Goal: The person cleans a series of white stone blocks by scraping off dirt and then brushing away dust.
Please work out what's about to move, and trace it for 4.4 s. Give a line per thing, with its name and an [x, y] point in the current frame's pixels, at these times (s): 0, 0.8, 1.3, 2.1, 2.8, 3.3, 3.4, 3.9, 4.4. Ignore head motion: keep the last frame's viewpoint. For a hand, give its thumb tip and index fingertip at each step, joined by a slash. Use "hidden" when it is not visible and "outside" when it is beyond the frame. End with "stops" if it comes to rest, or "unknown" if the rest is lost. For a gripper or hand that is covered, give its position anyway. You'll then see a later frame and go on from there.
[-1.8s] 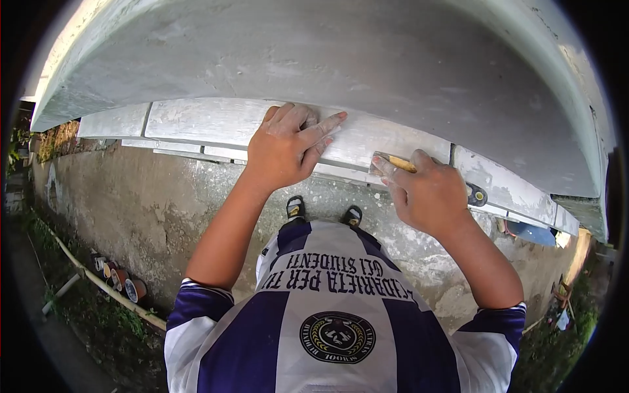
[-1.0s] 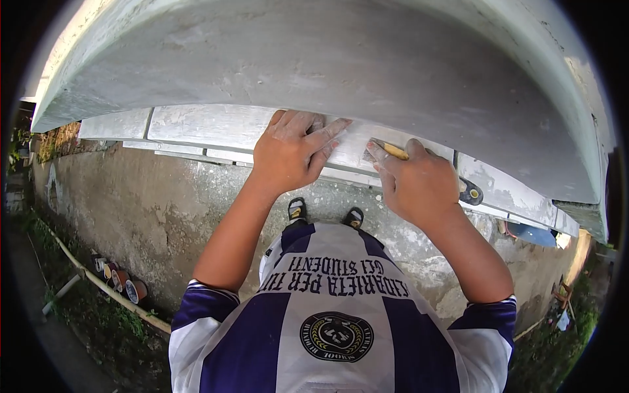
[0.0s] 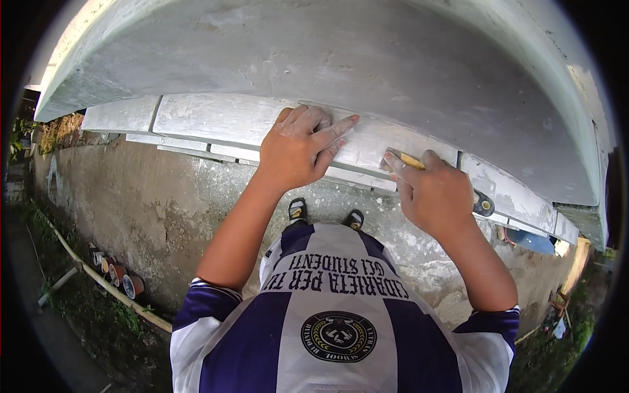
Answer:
scraper with yellow and black handle: [417, 163] [412, 162] [417, 166] [425, 170] [474, 196] [487, 188] [478, 181] [477, 181] [463, 175]
right hand: [404, 179]/[394, 160] [402, 180]/[391, 160] [409, 183]/[400, 165] [416, 188]/[413, 180] [464, 197]/[463, 180] [473, 186]/[478, 176] [463, 178]/[465, 163] [460, 172]/[461, 161] [450, 172]/[449, 159]

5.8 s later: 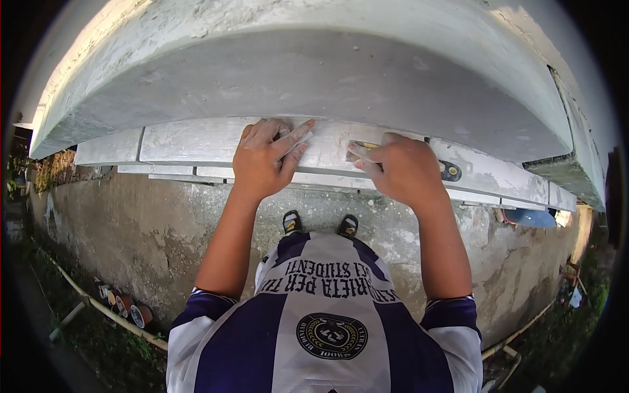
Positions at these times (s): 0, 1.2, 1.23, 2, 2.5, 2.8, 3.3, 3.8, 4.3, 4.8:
scraper with yellow and black handle: [375, 151] [393, 171] [389, 167] [397, 171] [390, 152] [430, 159] [426, 153] [374, 141] [372, 149] [414, 171]
small folded whitish sandpaper: [305, 138] [306, 137] [307, 137] [306, 138] [305, 137] [304, 137] [306, 137] [305, 136] [303, 136] [259, 131]
left hand: [302, 145]/[310, 123] [302, 146]/[309, 124] [303, 145]/[309, 124] [302, 145]/[304, 128] [303, 145]/[302, 129] [301, 146]/[302, 130] [300, 146]/[305, 127] [300, 146]/[307, 124] [298, 147]/[307, 125] [260, 142]/[252, 128]
right hand: [368, 163]/[368, 156] [382, 176]/[386, 168] [382, 177]/[385, 168] [390, 170]/[388, 159] [384, 159]/[387, 150] [436, 174]/[437, 153] [438, 170]/[429, 156] [388, 150]/[373, 137] [380, 167]/[380, 159] [417, 183]/[420, 171]

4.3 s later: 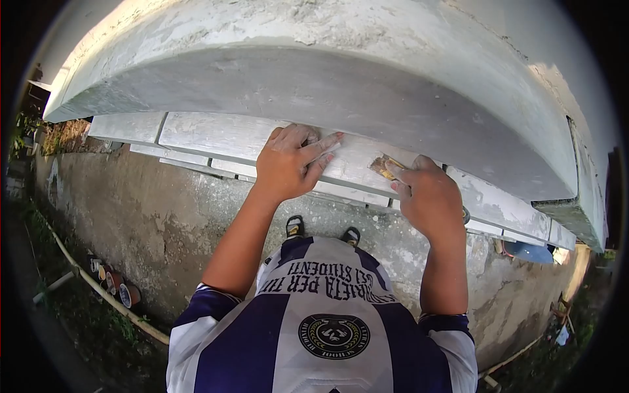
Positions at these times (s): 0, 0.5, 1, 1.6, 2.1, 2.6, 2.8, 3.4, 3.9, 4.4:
scraper with yellow and black handle: [395, 169] [430, 195] [456, 201] [460, 202] [461, 209] stops
small folded whitish sandpaper: [332, 147] [289, 135] [361, 150] [341, 144] [270, 131] [319, 139] [326, 139] [330, 139] [339, 143] [393, 154]
left hand: [326, 157]/[338, 137] [288, 146]/[283, 131] [353, 166]/[354, 149] [337, 160]/[336, 141] [267, 137]/[260, 130] [314, 149]/[310, 137] [320, 152]/[320, 137] [322, 151]/[324, 139] [331, 152]/[332, 141] [384, 160]/[392, 148]
right hand: [400, 187]/[401, 179] [432, 207]/[436, 196] [453, 208]/[461, 205] [456, 211]/[461, 206] [455, 219]/[461, 215] [455, 217]/[461, 209] [455, 216]/[461, 209] [456, 219]/[460, 213] [457, 218]/[462, 209] [457, 219]/[464, 202]

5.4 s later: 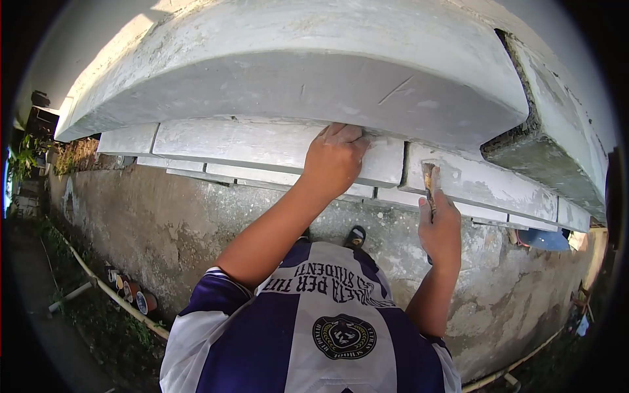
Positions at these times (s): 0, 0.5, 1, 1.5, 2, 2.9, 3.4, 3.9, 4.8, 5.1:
small folded whitish sandpaper: [367, 137] [355, 135] [338, 134] [331, 135] [275, 127] [330, 137] [358, 143] [354, 139] [368, 145] [381, 149]
left hand: [363, 150]/[367, 144] [341, 144]/[347, 136] [323, 143]/[335, 132] [320, 146]/[323, 133] [274, 141]/[270, 133] [322, 151]/[328, 134] [354, 157]/[359, 142] [344, 157]/[352, 140] [360, 166]/[368, 143] [394, 174]/[405, 150]
right hand: [425, 200]/[432, 194] [427, 201]/[431, 189] [427, 200]/[435, 181] [424, 199]/[431, 190] [425, 198]/[433, 182] [425, 200]/[431, 185] [423, 200]/[431, 188] [425, 200]/[431, 187] [426, 204]/[434, 176] [426, 202]/[430, 188]

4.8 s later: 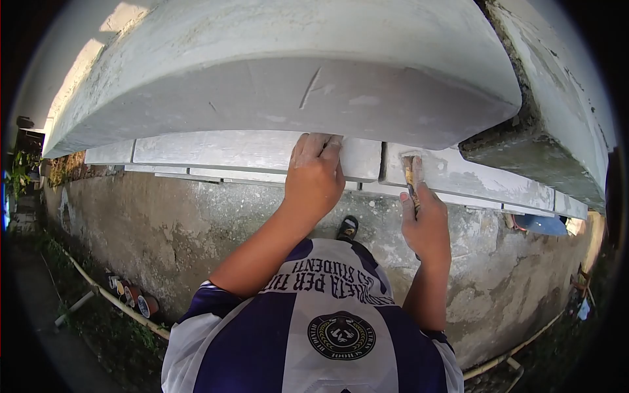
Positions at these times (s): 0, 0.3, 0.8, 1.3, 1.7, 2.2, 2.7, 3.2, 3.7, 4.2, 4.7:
small folded whitish sandpaper: [339, 140] [354, 144] [378, 150] [343, 144] [264, 145] [356, 139] [367, 144] [354, 144] [345, 148] [308, 146] [251, 140]
left hand: [332, 163]/[340, 138] [371, 170]/[381, 143] [365, 166]/[377, 147] [335, 162]/[345, 141] [260, 148]/[258, 139] [342, 163]/[350, 135] [353, 169]/[363, 140] [340, 168]/[349, 149] [330, 170]/[338, 148] [304, 165]/[309, 140] [244, 149]/[242, 137]
right hand: [407, 200]/[416, 169] [407, 198]/[413, 182] [407, 198]/[412, 180] [407, 196]/[413, 180] [407, 196]/[413, 184] [405, 194]/[411, 190] [406, 195]/[413, 179] [406, 195]/[412, 194] [406, 195]/[411, 189] [406, 195]/[412, 192] [405, 189]/[412, 185]

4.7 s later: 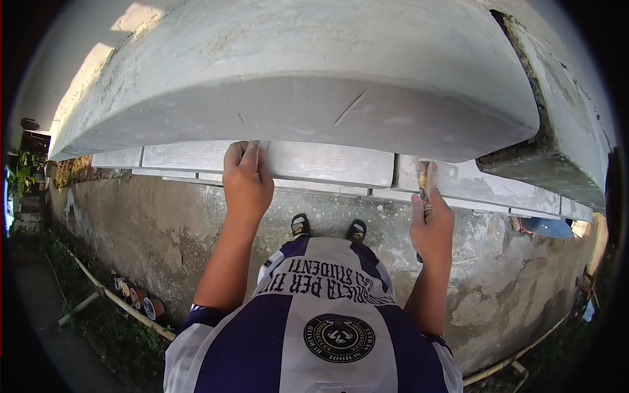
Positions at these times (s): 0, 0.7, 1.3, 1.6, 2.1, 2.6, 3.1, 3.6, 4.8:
small folded whitish sandpaper: [264, 146] [282, 144] [259, 142] [369, 157] [266, 147] [290, 149] [408, 172] [330, 151] [367, 169]
left hand: [258, 155]/[256, 143] [277, 159]/[274, 142] [264, 156]/[257, 141] [356, 187]/[361, 159] [262, 162]/[262, 143] [283, 160]/[285, 143] [387, 195]/[404, 174] [317, 163]/[321, 147] [339, 183]/[369, 162]

